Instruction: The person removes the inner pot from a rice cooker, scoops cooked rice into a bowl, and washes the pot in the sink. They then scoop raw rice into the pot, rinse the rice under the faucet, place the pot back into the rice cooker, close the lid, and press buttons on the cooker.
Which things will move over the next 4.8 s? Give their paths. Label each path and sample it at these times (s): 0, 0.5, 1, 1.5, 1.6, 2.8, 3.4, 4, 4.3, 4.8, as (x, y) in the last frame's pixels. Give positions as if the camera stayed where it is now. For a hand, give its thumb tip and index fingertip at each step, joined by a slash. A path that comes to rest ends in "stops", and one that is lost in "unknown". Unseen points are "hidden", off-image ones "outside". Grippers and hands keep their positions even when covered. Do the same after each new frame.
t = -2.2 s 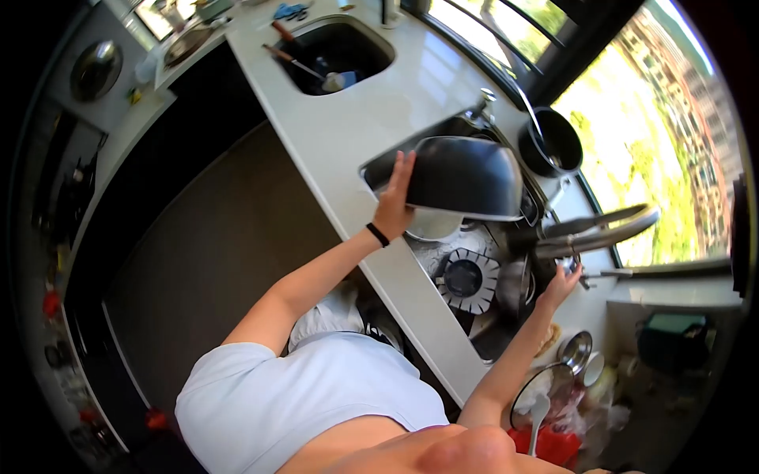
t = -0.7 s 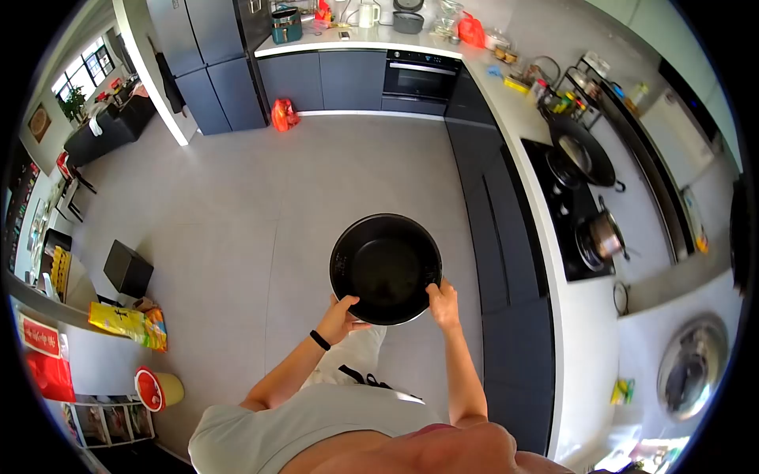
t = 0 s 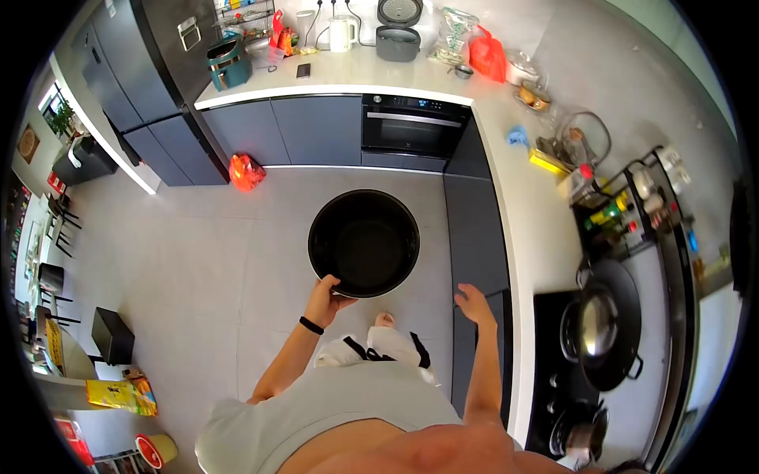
black rice cooker inner pot: (364, 243) (370, 89) (408, 39) (420, 31) (421, 30) (426, 33) (440, 26) (444, 30) (442, 30) (423, 32)
clear plastic measuring cup: hidden hidden hidden hidden hidden (466, 36) (466, 16) (451, 15) (458, 6) hidden
left hand: (336, 277)/(344, 270) (358, 104)/(363, 107) (399, 44)/(403, 48) (415, 33)/(417, 35) (416, 32)/(418, 34) (417, 33)/(413, 36) (429, 25)/(427, 30) (432, 30)/(431, 36) (429, 30)/(428, 35) (414, 33)/(410, 36)
right hand: (457, 298)/(464, 286) (451, 129)/(451, 125) (475, 24)/(475, 23) (457, 36)/(457, 38) (457, 38)/(457, 40) (457, 34)/(454, 35) (471, 15)/(468, 17) (456, 21)/(451, 12) (458, 10)/(459, 2) (453, 40)/(453, 42)

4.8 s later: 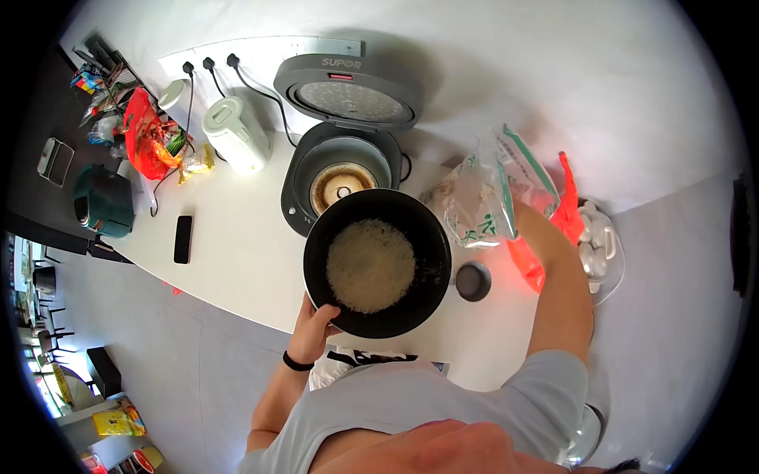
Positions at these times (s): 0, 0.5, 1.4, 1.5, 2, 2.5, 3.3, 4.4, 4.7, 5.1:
black rice cooker inner pot: (377, 263) (390, 255) (455, 294) (453, 300) (383, 333) (211, 421) outside hidden hidden hidden
clear plastic measuring cup: hidden hidden (489, 274) (483, 289) (485, 321) hidden hidden hidden hidden hidden
left hand: (332, 311)/(331, 284) (342, 298)/(344, 273) (405, 314)/(411, 301) (405, 319)/(406, 308) (344, 367)/(343, 345) (220, 453)/(216, 437) outside unknown
right hand: (483, 210)/(484, 201) (500, 200)/(496, 196) (496, 298)/(495, 272) (490, 306)/(479, 292) (490, 330)/(491, 324) (411, 330)/(426, 319) outside unknown

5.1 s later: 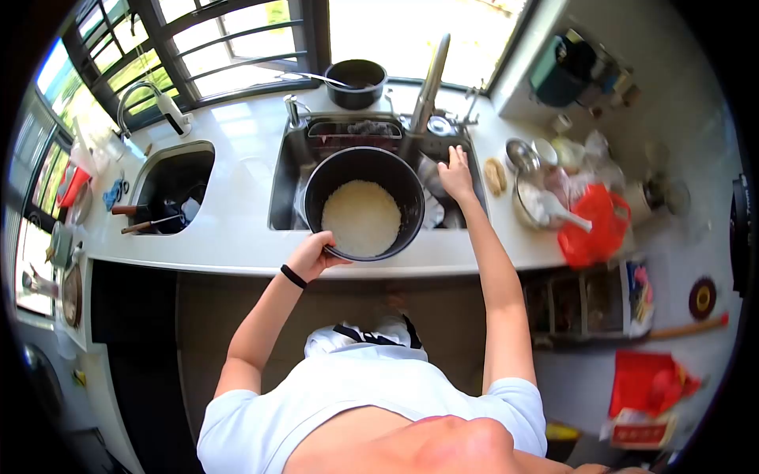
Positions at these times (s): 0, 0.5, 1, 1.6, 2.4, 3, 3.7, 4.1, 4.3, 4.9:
black rice cooker inner pot: (364, 204) (397, 163) (409, 161) (407, 160) (411, 161) (407, 160) (405, 160) (404, 158) (406, 160) (392, 159)
left hand: (334, 239)/(345, 240) (379, 191)/(381, 189) (389, 185)/(381, 177) (392, 186)/(376, 176) (396, 188)/(381, 178) (390, 187)/(377, 177) (390, 187)/(376, 178) (391, 184)/(377, 175) (392, 188)/(378, 177) (380, 188)/(367, 176)
right hand: (441, 163)/(454, 146) (449, 121)/(447, 105) (372, 177)/(367, 174) (375, 174)/(374, 177) (384, 158)/(381, 160) (395, 184)/(397, 184) (380, 144)/(384, 155) (386, 191)/(390, 179) (375, 188)/(375, 183) (388, 197)/(389, 184)

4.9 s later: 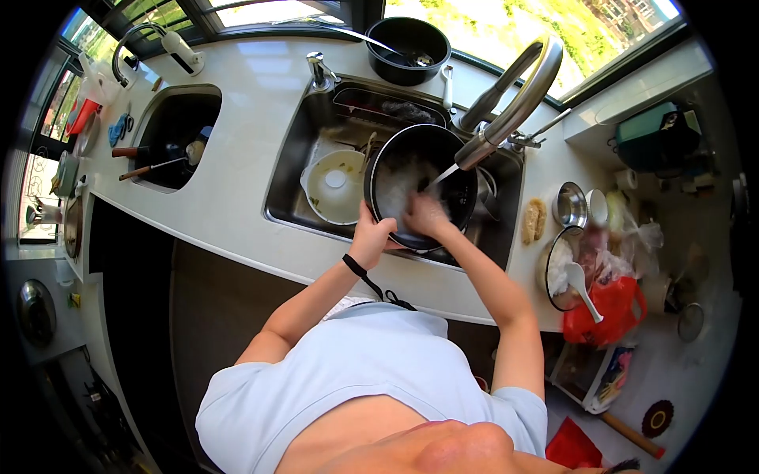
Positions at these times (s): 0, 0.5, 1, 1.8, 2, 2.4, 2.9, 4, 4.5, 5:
black rice cooker inner pot: (421, 187) (370, 177) (354, 173) (346, 166) (350, 166) (357, 164) (367, 161) (427, 179) (435, 183) (435, 180)
left hand: (394, 225)/(383, 197) (350, 221)/(337, 194) (337, 217)/(306, 197) (336, 209)/(291, 185) (338, 210)/(292, 185) (345, 212)/(298, 184) (350, 208)/(305, 177) (398, 213)/(388, 190) (408, 217)/(395, 192) (403, 215)/(396, 190)
right hand: (406, 215)/(411, 197) (352, 178)/(358, 179) (357, 205)/(357, 166) (378, 228)/(376, 208) (380, 230)/(379, 209) (382, 229)/(379, 210) (388, 225)/(386, 207) (403, 166)/(411, 169) (396, 200)/(399, 180) (437, 174)/(440, 159)

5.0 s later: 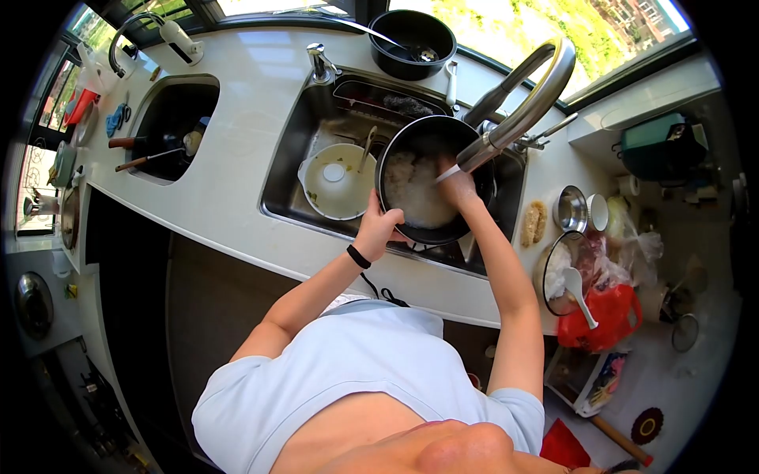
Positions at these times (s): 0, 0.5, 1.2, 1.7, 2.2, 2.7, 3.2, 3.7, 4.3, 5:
black rice cooker inner pot: (435, 180) (431, 184) (413, 184) (378, 175) (348, 171) (337, 163) (344, 162) (354, 157) (364, 157) (398, 170)
left hand: (401, 216)/(395, 188) (399, 220)/(389, 192) (381, 222)/(372, 192) (352, 217)/(322, 192) (328, 216)/(295, 195) (323, 208)/(285, 187) (330, 210)/(288, 185) (340, 210)/(293, 177) (345, 209)/(298, 175) (374, 212)/(348, 179)
right hand: (437, 173)/(441, 157) (396, 163)/(396, 173) (369, 205)/(372, 198) (364, 195)/(373, 159) (366, 201)/(370, 174) (375, 224)/(372, 206) (370, 228)/(368, 207) (372, 226)/(370, 202) (374, 226)/(372, 202) (412, 241)/(410, 224)

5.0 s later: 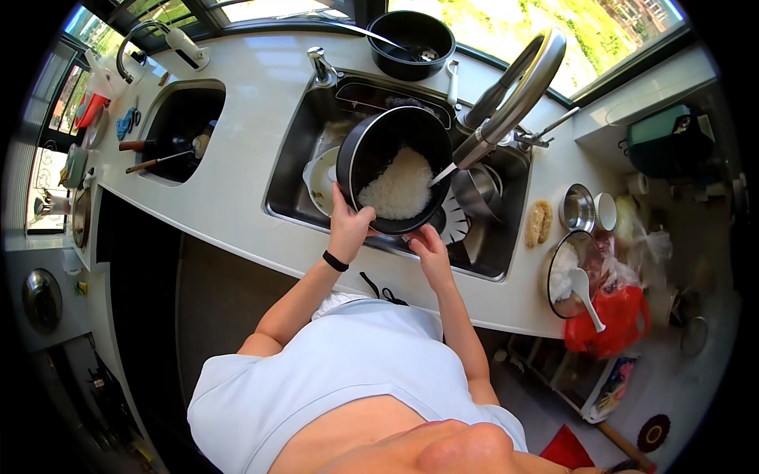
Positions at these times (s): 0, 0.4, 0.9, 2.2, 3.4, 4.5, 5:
black rice cooker inner pot: (395, 169) (401, 143) (401, 177) (453, 198) (443, 192) (420, 193) (435, 225)
left hand: (371, 211)/(346, 178) (384, 191)/(365, 164) (368, 215)/(380, 215) (409, 223)/(416, 213) (399, 220)/(407, 210) (381, 226)/(388, 219) (388, 253)/(398, 247)
right hand: (412, 241)/(411, 224) (428, 231)/(431, 215) (458, 223)/(456, 210) (423, 199)/(408, 187) (437, 180)/(427, 164) (517, 135)/(524, 131) (526, 186)/(522, 166)

